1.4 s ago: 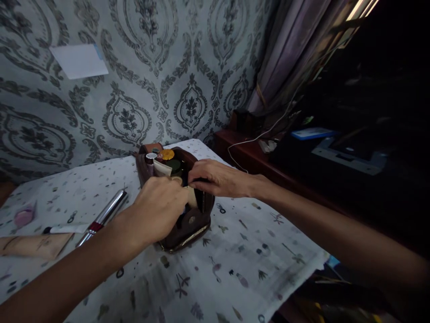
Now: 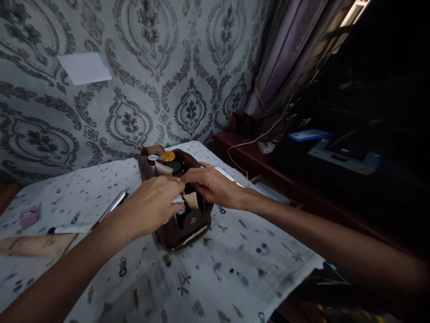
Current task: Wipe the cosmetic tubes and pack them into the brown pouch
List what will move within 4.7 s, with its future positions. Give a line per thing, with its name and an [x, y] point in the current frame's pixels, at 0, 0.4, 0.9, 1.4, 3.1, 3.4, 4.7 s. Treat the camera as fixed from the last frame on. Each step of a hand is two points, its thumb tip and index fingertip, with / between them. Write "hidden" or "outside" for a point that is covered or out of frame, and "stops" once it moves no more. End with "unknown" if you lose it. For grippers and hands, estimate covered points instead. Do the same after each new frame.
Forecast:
white wiping cloth: [178, 200] [172, 205] [162, 213] [120, 227] hidden [60, 306] [76, 307]
slim white tube with black cap: [69, 230] [69, 230] [69, 230] [69, 230] hidden [122, 245] [111, 273]
left hand: [181, 203]/[180, 199] [181, 191]/[178, 206] [177, 184]/[180, 190] [139, 214]/[145, 217] [62, 221]/[66, 223] [80, 242]/[91, 240] [71, 252]/[92, 258]
right hand: [193, 184]/[180, 190] [192, 185]/[180, 187] [193, 184]/[178, 187] [171, 213]/[168, 208] [185, 241]/[179, 251] [121, 284]/[116, 268] outside/[108, 307]

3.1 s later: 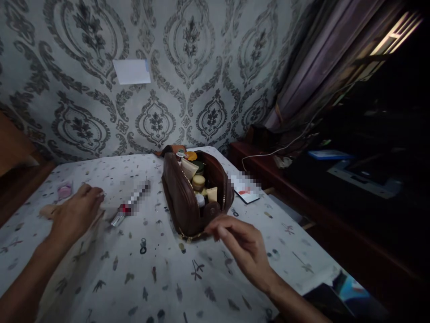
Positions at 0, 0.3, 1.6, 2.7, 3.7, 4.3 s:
white wiping cloth: hidden [114, 256] [121, 263] [122, 264] [142, 243] [159, 255]
slim white tube with black cap: hidden [142, 228] [131, 251] [136, 249] [142, 216] [171, 235]
left hand: [103, 195]/[104, 198] [131, 211]/[133, 213] [121, 218]/[129, 229] [115, 226]/[132, 231] [150, 234]/[151, 230] [166, 255]/[169, 241]
right hand: [217, 225]/[209, 233] [161, 250]/[152, 239] [136, 282]/[138, 273] [125, 290]/[129, 282] [157, 246]/[155, 248] [170, 240]/[159, 233]

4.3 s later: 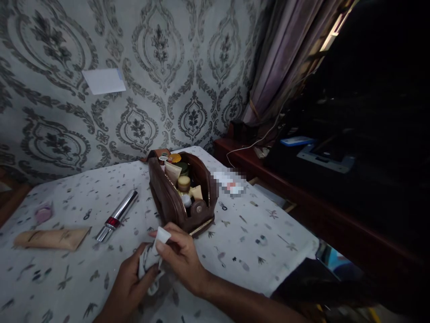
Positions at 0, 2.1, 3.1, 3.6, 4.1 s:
slim white tube with black cap: [160, 240] hidden hidden [196, 171] [196, 171]
right hand: [155, 246]/[145, 241] [197, 158]/[199, 163] [194, 163]/[186, 163] [198, 163]/[199, 166] [199, 157]/[198, 161]

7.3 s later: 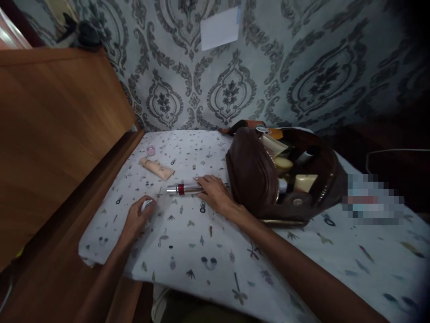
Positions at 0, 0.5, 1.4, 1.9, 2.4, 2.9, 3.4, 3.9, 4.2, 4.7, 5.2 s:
white wiping cloth: [146, 205] [153, 205] [153, 212] [154, 213] [154, 212] [156, 212] [155, 205] [177, 211] [187, 221] [193, 223] [189, 216]
silver tube with red band: [186, 188] [188, 196] [185, 206] [186, 206] [186, 205] [186, 205] [187, 202] [185, 208] [190, 206] [193, 196] [201, 206]
left hand: [154, 203]/[156, 205] [162, 201]/[160, 180] [161, 200]/[163, 200] [161, 201]/[164, 199] [164, 204]/[165, 194] [165, 204]/[167, 192] [150, 186]/[158, 186] [175, 181]/[179, 186] [193, 190]/[194, 195] [206, 199]/[201, 196] [200, 221]/[197, 212]
right hand: [199, 192]/[196, 186] [196, 207]/[197, 200] [195, 213]/[194, 205] [195, 213]/[194, 205] [197, 213]/[195, 204] [197, 213]/[195, 204] [193, 212]/[195, 210] [193, 209]/[192, 217] [200, 201]/[188, 214] [201, 201]/[192, 210] [206, 199]/[206, 198]

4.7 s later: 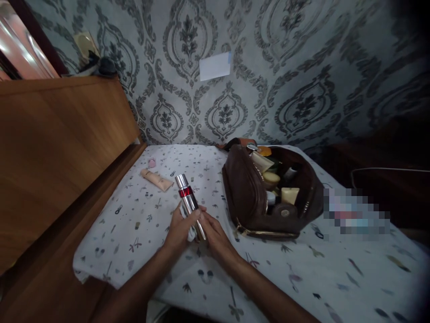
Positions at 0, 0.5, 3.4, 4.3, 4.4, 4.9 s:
silver tube with red band: [190, 206] [198, 216] hidden [329, 166] [322, 166] [318, 164]
left hand: [202, 208]/[198, 207] [197, 231]/[194, 222] [265, 188]/[264, 186] [263, 188]/[267, 178] stops
right hand: [197, 211]/[189, 220] [202, 208]/[202, 208] unknown

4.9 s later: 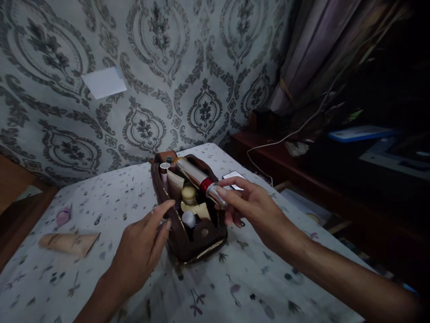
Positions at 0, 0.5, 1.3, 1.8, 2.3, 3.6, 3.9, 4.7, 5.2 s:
white wiping cloth: hidden hidden [161, 227] [158, 228] [158, 229] hidden [202, 204] [200, 212] [199, 205]
silver tube with red band: [201, 180] [197, 182] [195, 179] [196, 188] [194, 213] [238, 181] [231, 183] [219, 173] [220, 177]
left hand: [168, 221]/[175, 203] [168, 222]/[173, 203] [167, 223]/[173, 203] [166, 222]/[172, 203] [165, 222]/[170, 202] [198, 192]/[200, 196] [201, 201]/[199, 210] [198, 209]/[203, 209] [208, 204]/[209, 208]
right hand: [211, 186]/[214, 189] [205, 200]/[205, 184] [208, 192]/[204, 185] [223, 203]/[216, 199] [218, 230]/[211, 224] [269, 201]/[262, 200] [258, 205]/[252, 199] [240, 184]/[246, 189] [237, 204]/[241, 199]

